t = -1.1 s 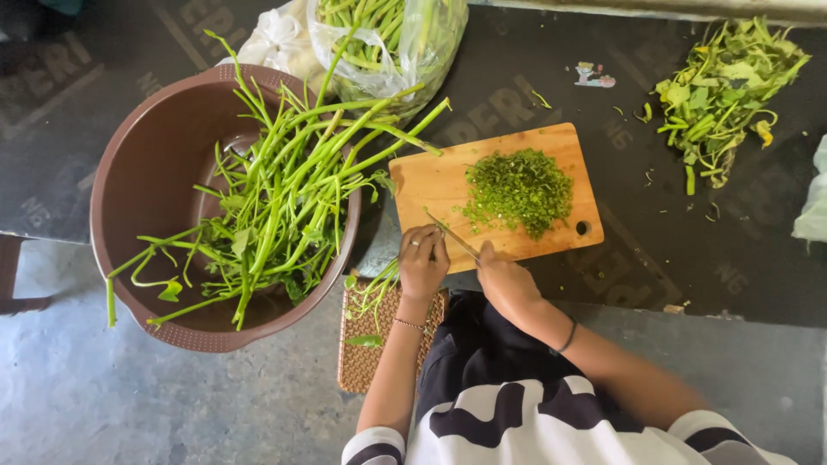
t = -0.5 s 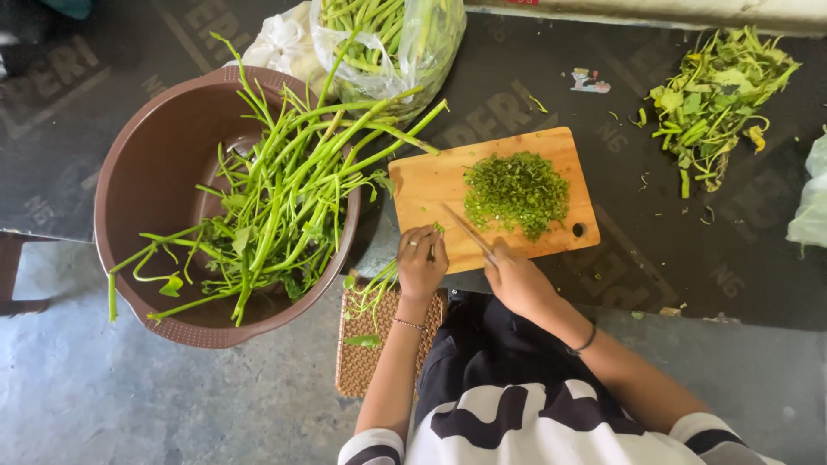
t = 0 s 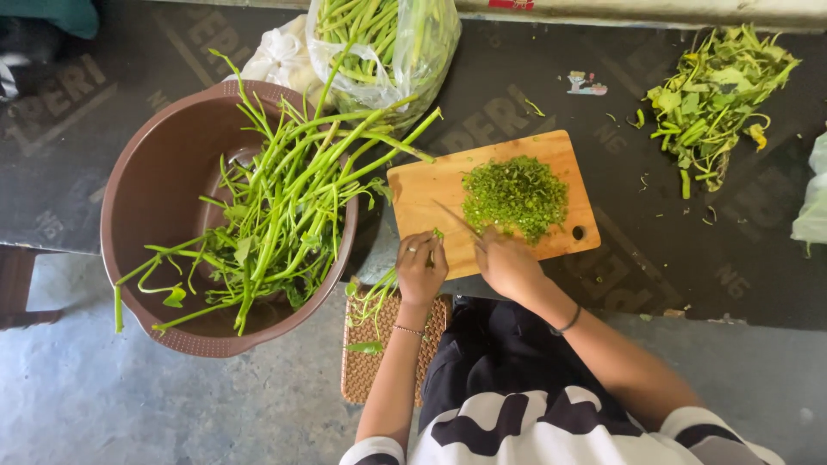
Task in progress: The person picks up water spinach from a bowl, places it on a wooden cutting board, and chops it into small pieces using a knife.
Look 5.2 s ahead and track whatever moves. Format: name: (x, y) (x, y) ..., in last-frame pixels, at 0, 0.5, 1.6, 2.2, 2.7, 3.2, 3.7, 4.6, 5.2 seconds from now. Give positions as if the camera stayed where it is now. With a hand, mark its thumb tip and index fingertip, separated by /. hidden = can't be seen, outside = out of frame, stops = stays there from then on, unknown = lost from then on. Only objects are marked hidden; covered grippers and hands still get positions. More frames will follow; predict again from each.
small kitchen knife: (468, 227) (484, 253) (469, 254) (459, 254) (443, 235) (473, 260) (503, 237) (467, 254) (450, 245)
right hand: (478, 248)/(489, 246) (497, 279)/(513, 276) (482, 279)/(495, 267) (474, 276)/(489, 260) (457, 257)/(469, 240) (490, 286)/(504, 266) (508, 261)/(519, 255) (479, 277)/(491, 262) (469, 265)/(479, 259)

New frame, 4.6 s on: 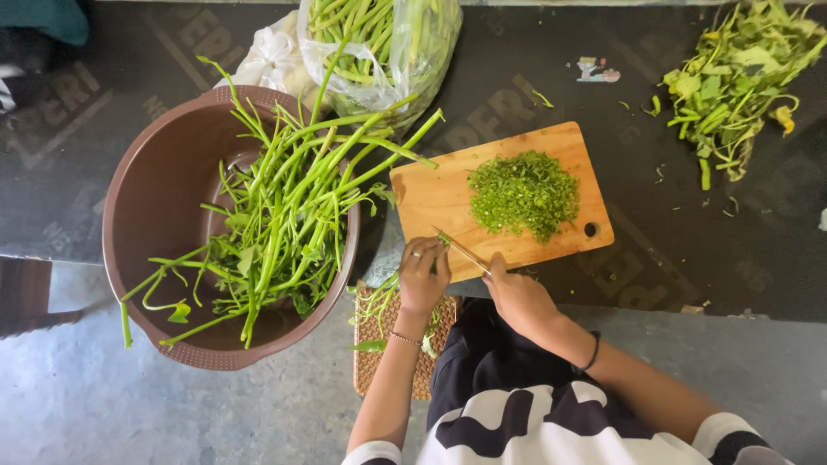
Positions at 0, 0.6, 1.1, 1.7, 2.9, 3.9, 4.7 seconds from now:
small kitchen knife: (472, 257) (454, 248) (456, 249) (490, 255) (473, 258) (447, 244) (473, 257)
right hand: (485, 281)/(497, 265) (474, 269)/(485, 261) (479, 268)/(486, 260) (501, 279)/(514, 262) (487, 282)/(500, 264) (464, 263)/(475, 258) (487, 277)/(500, 271)

